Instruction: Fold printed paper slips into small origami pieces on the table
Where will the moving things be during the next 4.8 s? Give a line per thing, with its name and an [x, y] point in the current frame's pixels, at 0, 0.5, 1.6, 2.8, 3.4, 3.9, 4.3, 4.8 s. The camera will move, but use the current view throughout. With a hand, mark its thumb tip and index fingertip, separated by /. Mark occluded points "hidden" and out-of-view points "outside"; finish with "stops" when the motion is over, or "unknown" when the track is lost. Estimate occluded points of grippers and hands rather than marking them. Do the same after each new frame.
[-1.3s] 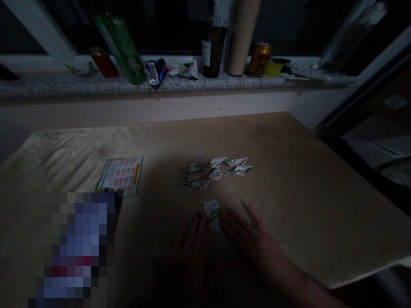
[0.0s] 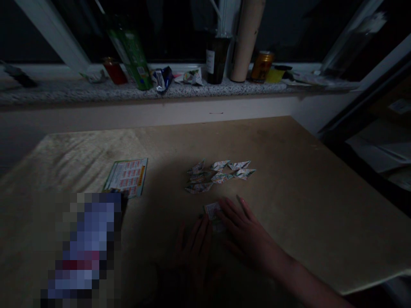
green and white printed paper slip: [214, 217] [215, 222] [217, 228] [223, 219] [219, 215] [219, 220] stops
left hand: [223, 264]/[215, 226] [212, 256]/[211, 226] [219, 284]/[220, 245] [230, 284]/[230, 244] [233, 281]/[230, 241] [228, 267]/[223, 227] [226, 256]/[224, 221] [225, 261]/[223, 219]
right hand: [227, 240]/[215, 214] [234, 246]/[221, 224] [234, 235]/[222, 222] [224, 209]/[225, 203] [223, 210]/[218, 202] [226, 220]/[214, 204] [232, 239]/[220, 210] [237, 242]/[223, 212]

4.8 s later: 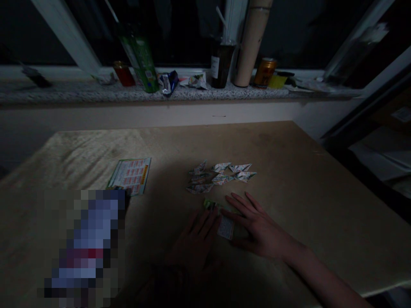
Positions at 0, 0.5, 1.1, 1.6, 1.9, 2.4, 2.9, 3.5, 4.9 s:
green and white printed paper slip: [220, 219] [220, 219] [218, 215] [216, 214] [216, 214] [216, 213] [215, 214] [214, 213] [219, 213]
left hand: [223, 262]/[222, 220] [219, 266]/[220, 223] [220, 269]/[221, 223] [221, 272]/[224, 225] [222, 272]/[224, 226] [218, 270]/[221, 225] [219, 272]/[218, 230] [220, 271]/[222, 231] unknown
right hand: [236, 243]/[223, 213] [235, 242]/[224, 218] [227, 220]/[233, 220] [223, 211]/[228, 216] [223, 211]/[226, 213] [223, 211]/[225, 211] [223, 210]/[224, 211] [225, 216]/[221, 213] [230, 256]/[224, 225]

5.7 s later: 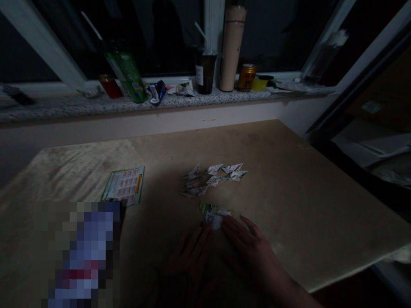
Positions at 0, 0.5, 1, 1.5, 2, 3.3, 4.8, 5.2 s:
green and white printed paper slip: [215, 214] [220, 217] [227, 223] [228, 222] [227, 223] [217, 216] stops
left hand: [218, 274]/[215, 235] [216, 257]/[214, 225] [215, 233]/[218, 214] [212, 229]/[219, 212] [215, 227]/[222, 210] [215, 231]/[213, 217] [212, 226]/[213, 218] [212, 229]/[214, 219]
right hand: [228, 252]/[220, 226] [230, 270]/[221, 243] [223, 290]/[212, 248] [228, 289]/[215, 246] [231, 260]/[216, 242] [230, 224]/[221, 216] [228, 223]/[221, 217] [226, 226]/[218, 218]

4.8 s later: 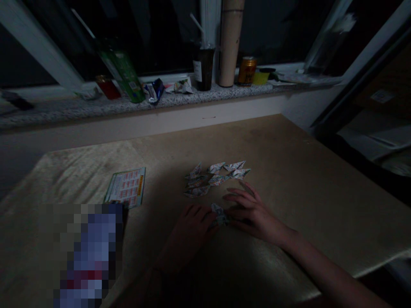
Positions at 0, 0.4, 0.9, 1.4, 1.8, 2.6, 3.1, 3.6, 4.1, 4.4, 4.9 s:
left hand: [215, 226]/[216, 218] [216, 229]/[217, 219] [215, 226]/[217, 218] [215, 226]/[217, 217] [215, 227]/[218, 217] [215, 227]/[218, 217] [216, 230]/[218, 217] [216, 226]/[216, 220] [212, 220]/[215, 218] [212, 218]/[215, 211] [211, 215]/[215, 212]
right hand: [232, 223]/[225, 217] [230, 226]/[222, 218] [230, 225]/[223, 221] [226, 227]/[221, 226] [223, 226]/[216, 226] unknown

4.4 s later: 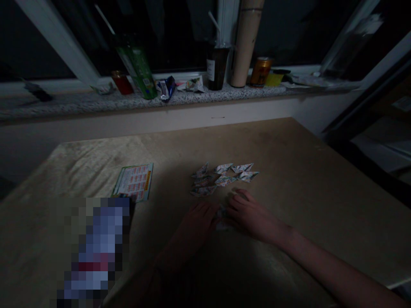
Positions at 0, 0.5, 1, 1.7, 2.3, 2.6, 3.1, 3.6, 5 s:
left hand: [217, 218]/[220, 212] [216, 215]/[221, 212] [234, 253]/[230, 223] [236, 258]/[223, 223] [241, 257]/[224, 222] [240, 253]/[223, 220] [235, 249]/[225, 221] [236, 250]/[227, 221] [232, 248]/[227, 220]
right hand: [225, 220]/[229, 217] [225, 215]/[226, 218] [225, 214]/[217, 211] [226, 214]/[214, 208] [225, 217]/[217, 210] [227, 213]/[217, 210] [237, 237]/[225, 220] [239, 245]/[230, 220] [244, 236]/[237, 220]

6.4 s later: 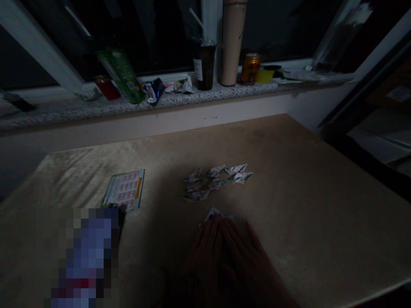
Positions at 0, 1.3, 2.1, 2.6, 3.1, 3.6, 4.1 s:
right hand: [224, 261]/[218, 231] [216, 257]/[213, 232] [217, 253]/[214, 227] [222, 250]/[222, 225] [219, 251]/[221, 225] [227, 250]/[222, 225] [232, 247]/[227, 221]

